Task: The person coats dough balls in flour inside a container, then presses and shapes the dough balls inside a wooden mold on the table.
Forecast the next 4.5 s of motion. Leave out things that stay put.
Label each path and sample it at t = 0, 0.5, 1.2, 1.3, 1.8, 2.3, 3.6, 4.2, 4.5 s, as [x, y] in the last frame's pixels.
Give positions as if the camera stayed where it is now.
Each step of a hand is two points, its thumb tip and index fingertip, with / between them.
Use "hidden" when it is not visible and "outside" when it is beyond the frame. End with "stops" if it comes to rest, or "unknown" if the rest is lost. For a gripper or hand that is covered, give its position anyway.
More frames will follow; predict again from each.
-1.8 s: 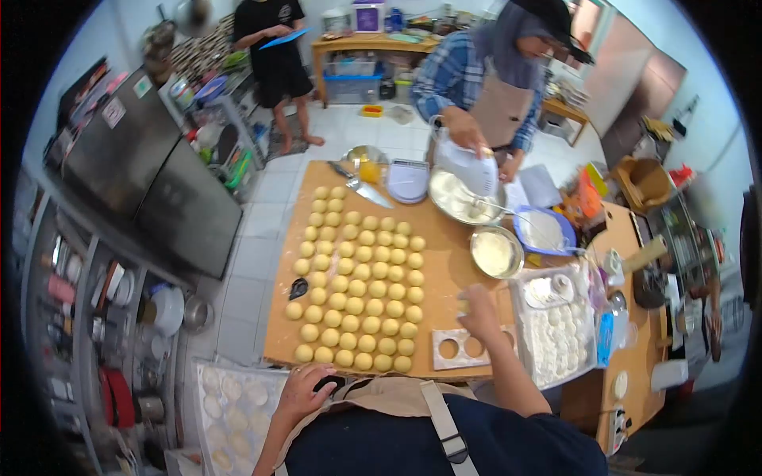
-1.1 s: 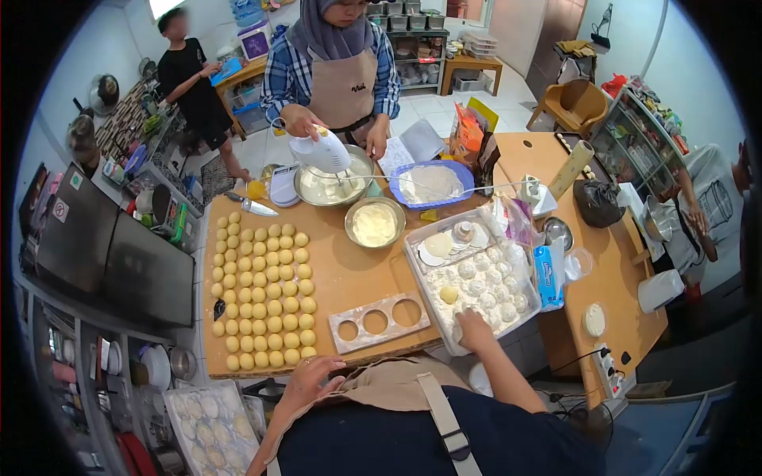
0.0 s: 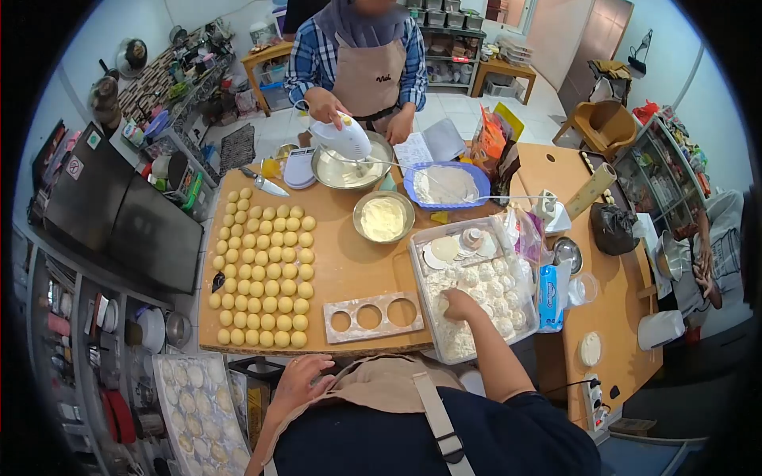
yellow dough ball: [443, 302] [454, 275] [457, 283] stops
yellow dough ball: [215, 301] [215, 301] [215, 301] [215, 301] [215, 301] [215, 301] [211, 310] [229, 281] [396, 273]
left hand: [334, 379]/[331, 365] [337, 376]/[334, 361] [347, 371]/[345, 355] [349, 371]/[348, 355] [355, 368]/[355, 352] [338, 369]/[336, 353] [205, 397]/[197, 387] [212, 362]/[208, 350] [233, 351]/[230, 338]
right hand: [447, 313]/[442, 295] [459, 285]/[460, 263] [464, 307]/[460, 298] [463, 325]/[460, 317] [482, 331]/[479, 328] [463, 329]/[458, 314] [215, 308]/[207, 305] [234, 285]/[228, 273] [389, 281]/[395, 266]

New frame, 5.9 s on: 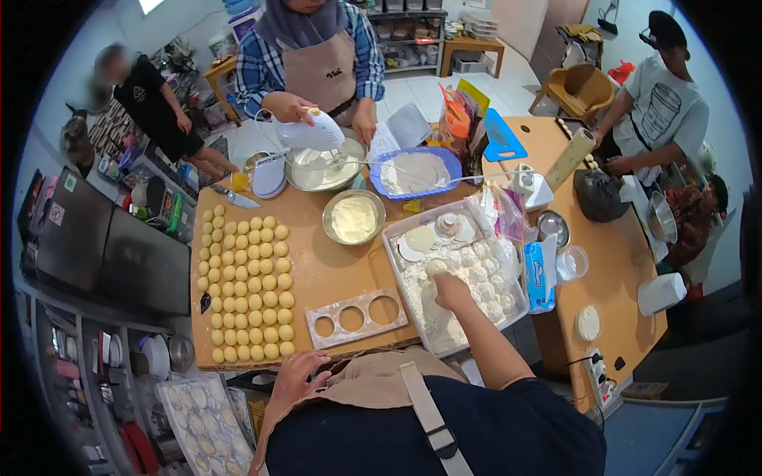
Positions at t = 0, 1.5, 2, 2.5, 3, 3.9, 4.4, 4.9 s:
yellow dough ball: [204, 283] [204, 283] [200, 283] [249, 276] [424, 306] [445, 309] stops
left hand: [330, 376]/[326, 360] [200, 412]/[190, 400] [209, 423]/[201, 415] [202, 401]/[195, 393] [248, 364]/[247, 350] [323, 376]/[320, 362] [333, 376]/[331, 360] [325, 378]/[323, 362]
right hand: [441, 295]/[437, 279] [206, 294]/[198, 288] [206, 288]/[197, 283] [251, 286]/[245, 267] [426, 320]/[433, 293] [450, 320]/[439, 304] [445, 312]/[434, 294] [460, 302]/[454, 286]

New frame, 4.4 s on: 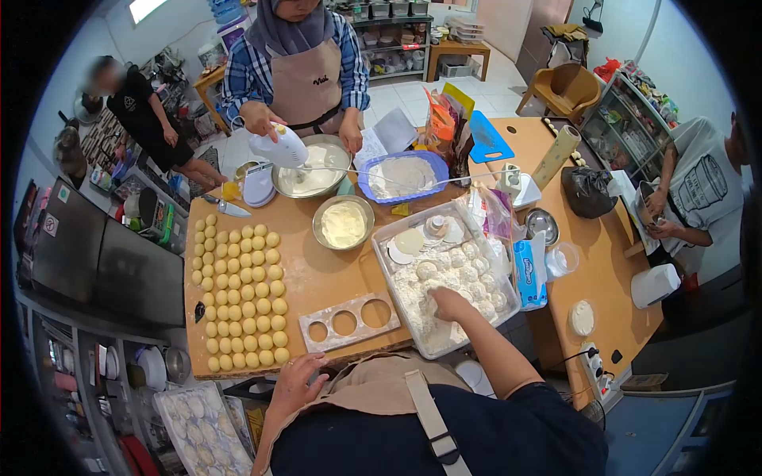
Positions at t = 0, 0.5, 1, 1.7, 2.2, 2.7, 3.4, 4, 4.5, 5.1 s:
yellow dough ball: [196, 278] [196, 278] [196, 278] [196, 278] [197, 278] [258, 279] [419, 307] [419, 307] [432, 300] hidden
left hand: [327, 379]/[324, 363] [319, 381]/[317, 366] [268, 381]/[265, 367] [208, 421]/[201, 412] [214, 433]/[206, 426] [204, 398]/[197, 386] [314, 379]/[313, 363] [324, 392]/[321, 375] [326, 398]/[322, 382] [330, 390]/[327, 373]
right hand: [437, 313]/[426, 296] [451, 302]/[444, 286] [429, 305]/[428, 274] [197, 291]/[189, 285] [200, 283]/[189, 276] [250, 288]/[246, 269] [439, 343]/[437, 321] [437, 324]/[428, 311] [439, 312]/[431, 298] [447, 325]/[437, 317]

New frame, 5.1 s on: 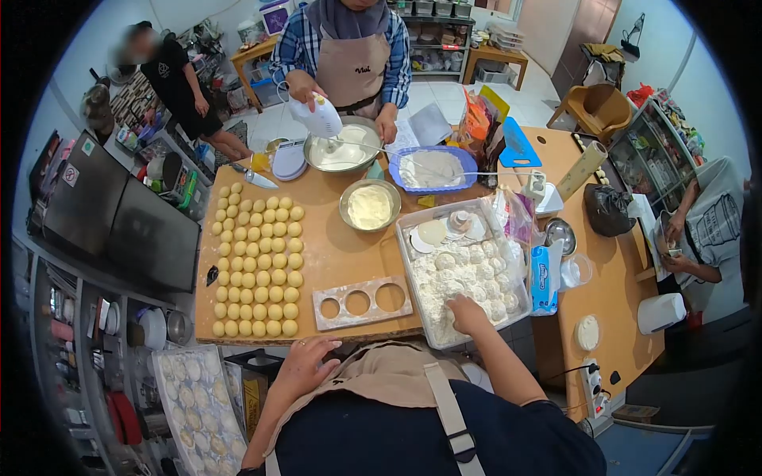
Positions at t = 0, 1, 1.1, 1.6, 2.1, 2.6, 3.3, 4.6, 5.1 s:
yellow dough ball: [217, 228] [217, 228] [217, 228] [217, 230] [223, 221] [429, 271] [431, 293] hidden hidden
left hand: [337, 364]/[337, 346] [215, 354]/[211, 339] [203, 360]/[197, 347] [203, 397]/[196, 388] [193, 376]/[185, 365] [231, 331]/[230, 316] [320, 345]/[320, 328] [332, 350]/[334, 333] [288, 362]/[285, 345]
right hand: [458, 318]/[450, 308] [278, 263]/[273, 249] [240, 263]/[236, 253] [217, 233]/[212, 230] [219, 226]/[217, 213] [421, 279]/[424, 260] [443, 336]/[437, 315] [460, 321]/[456, 307] [448, 305]/[442, 287]

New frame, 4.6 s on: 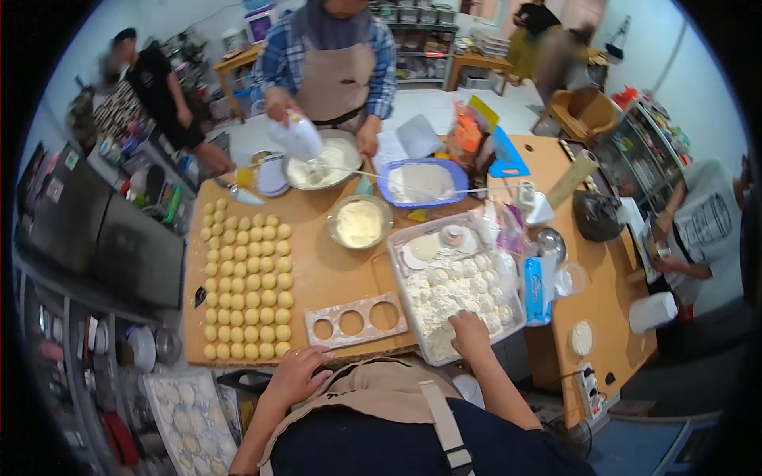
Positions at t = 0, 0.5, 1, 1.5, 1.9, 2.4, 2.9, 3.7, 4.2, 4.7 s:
yellow dough ball: [206, 234] [206, 234] [206, 234] [205, 234] [198, 229] [405, 279] [421, 292] [418, 290] [417, 285] hidden
left hand: [332, 376]/[332, 359] [286, 389]/[282, 371] [211, 394]/[206, 382] [210, 416]/[203, 407] [198, 404]/[191, 391] [221, 361]/[219, 347] [300, 370]/[298, 353] [316, 389]/[313, 372] [312, 385]/[309, 368] [260, 371]/[258, 355]
right hand: [457, 337]/[452, 323] [444, 322]/[438, 305] [227, 271]/[217, 258] [208, 241]/[201, 235] [197, 237]/[191, 224] [398, 289]/[407, 268] [433, 339]/[424, 328] [425, 299]/[416, 288] [427, 290]/[414, 275] [430, 305]/[432, 290]

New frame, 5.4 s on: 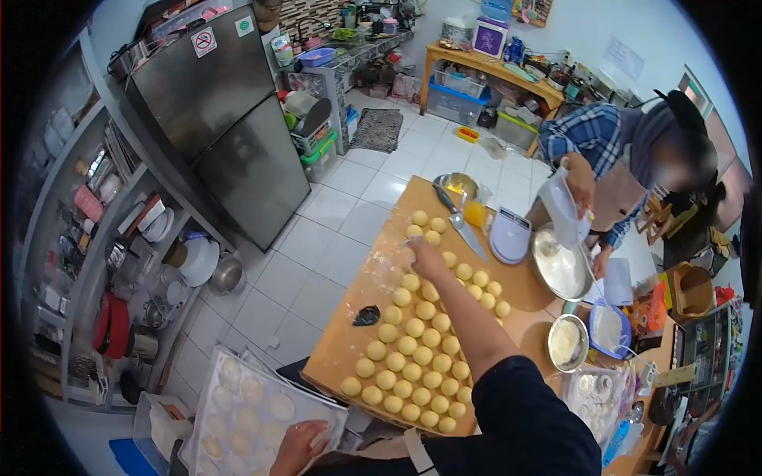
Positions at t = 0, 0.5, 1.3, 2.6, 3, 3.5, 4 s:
yellow dough ball: [414, 232] [413, 228] [572, 433] [568, 427] hidden hidden hidden
left hand: [328, 443]/[328, 427] [314, 438]/[314, 423] [463, 448]/[476, 437] outside/[502, 471] [437, 456]/[440, 443] [344, 430]/[345, 417] [317, 423]/[321, 420]
right hand: [410, 262]/[406, 245] [415, 242]/[409, 226] [571, 446]/[579, 431] [565, 438]/[568, 425] [581, 433]/[588, 417] [424, 279]/[420, 259] [418, 227]/[411, 211]

